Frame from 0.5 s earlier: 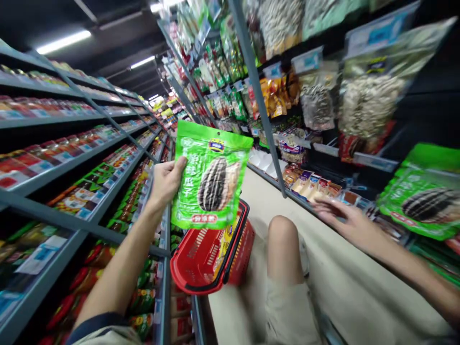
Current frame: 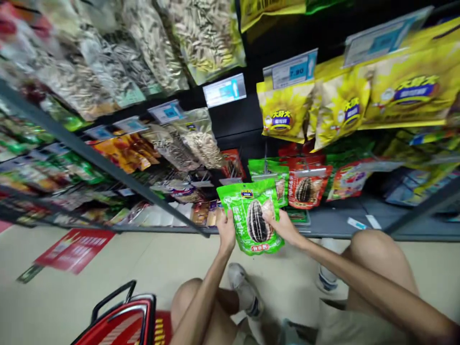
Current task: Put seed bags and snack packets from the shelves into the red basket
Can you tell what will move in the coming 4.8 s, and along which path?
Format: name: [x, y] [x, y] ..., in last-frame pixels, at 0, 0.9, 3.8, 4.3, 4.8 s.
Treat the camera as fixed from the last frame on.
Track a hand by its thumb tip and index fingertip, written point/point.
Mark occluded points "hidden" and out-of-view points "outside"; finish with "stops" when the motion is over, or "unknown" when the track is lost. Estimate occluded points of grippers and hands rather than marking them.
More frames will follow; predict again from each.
green sunflower seed bag: [252, 217] [270, 206] [273, 194] stops
left hand: [231, 209]/[235, 217] [259, 192]/[258, 196] unknown
right hand: [264, 216]/[265, 210] [277, 200]/[280, 199] [285, 249]/[290, 248] [274, 246]/[278, 243] [242, 254]/[245, 205]

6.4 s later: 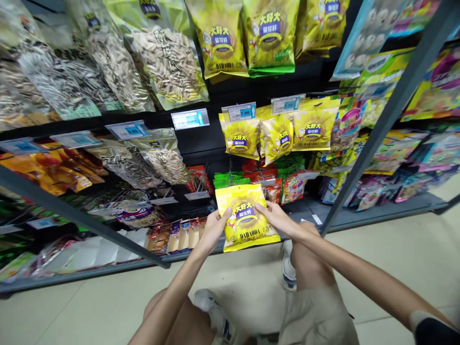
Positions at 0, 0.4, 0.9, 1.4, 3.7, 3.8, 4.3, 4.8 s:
yellow sunflower seed bag: [245, 217] [243, 192] [239, 151] [243, 141] hidden hidden [242, 144] [242, 144]
yellow sunflower seed bag: hidden hidden hidden hidden outside outside [155, 279] [204, 231]
left hand: [237, 211]/[236, 212] [234, 187]/[233, 189] [230, 140]/[231, 149] [232, 127]/[234, 135] outside outside outside/[118, 313] [199, 255]/[196, 236]
right hand: [255, 206]/[252, 207] [250, 186]/[250, 185] [249, 146]/[250, 149] [252, 134]/[253, 142] [270, 277]/[273, 269] [260, 292]/[262, 282] [163, 277]/[177, 252] [211, 206]/[219, 199]

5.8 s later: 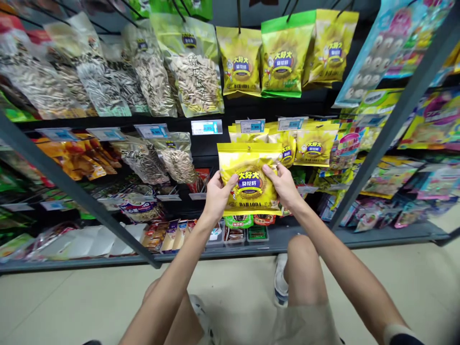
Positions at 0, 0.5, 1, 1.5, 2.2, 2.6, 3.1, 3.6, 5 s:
yellow sunflower seed bag: [249, 179] [248, 161] [248, 157] [246, 155] [249, 152] [250, 150] [251, 148] [252, 150] hidden
left hand: [239, 176]/[235, 170] [243, 143]/[238, 144] [244, 141]/[240, 141] [239, 132]/[236, 141] [243, 130]/[239, 138] [243, 132]/[241, 139] [237, 127]/[241, 137] [242, 132]/[240, 137] unknown
right hand: [262, 168]/[262, 164] [255, 143]/[257, 145] [256, 143]/[258, 145] unknown

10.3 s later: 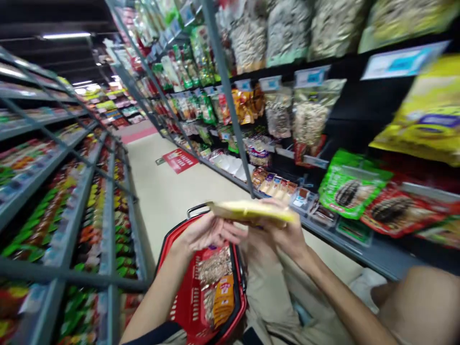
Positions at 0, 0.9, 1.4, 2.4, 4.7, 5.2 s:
yellow sunflower seed bag: [253, 212] [359, 166] [426, 131] [432, 109] [448, 114] [448, 114]
clear bag of pale seeds: [214, 266] hidden hidden hidden hidden [362, 163]
left hand: [225, 209]/[231, 227] [375, 146]/[360, 149] [457, 92]/[431, 103] [446, 75]/[422, 79] unknown
right hand: [260, 218]/[260, 199] outside/[419, 155] outside outside [306, 224]/[289, 196] [379, 158]/[380, 151]

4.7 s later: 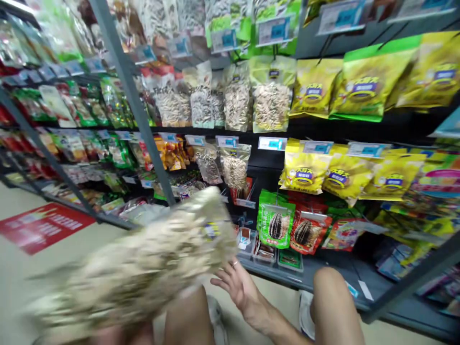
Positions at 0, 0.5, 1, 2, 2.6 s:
clear bag of pale seeds: hidden [271, 214] [242, 192] [234, 170] [237, 168]
right hand: [241, 295]/[225, 257] [281, 208]/[282, 199] [246, 192]/[249, 186] [232, 165]/[236, 163] [236, 163]/[242, 167]

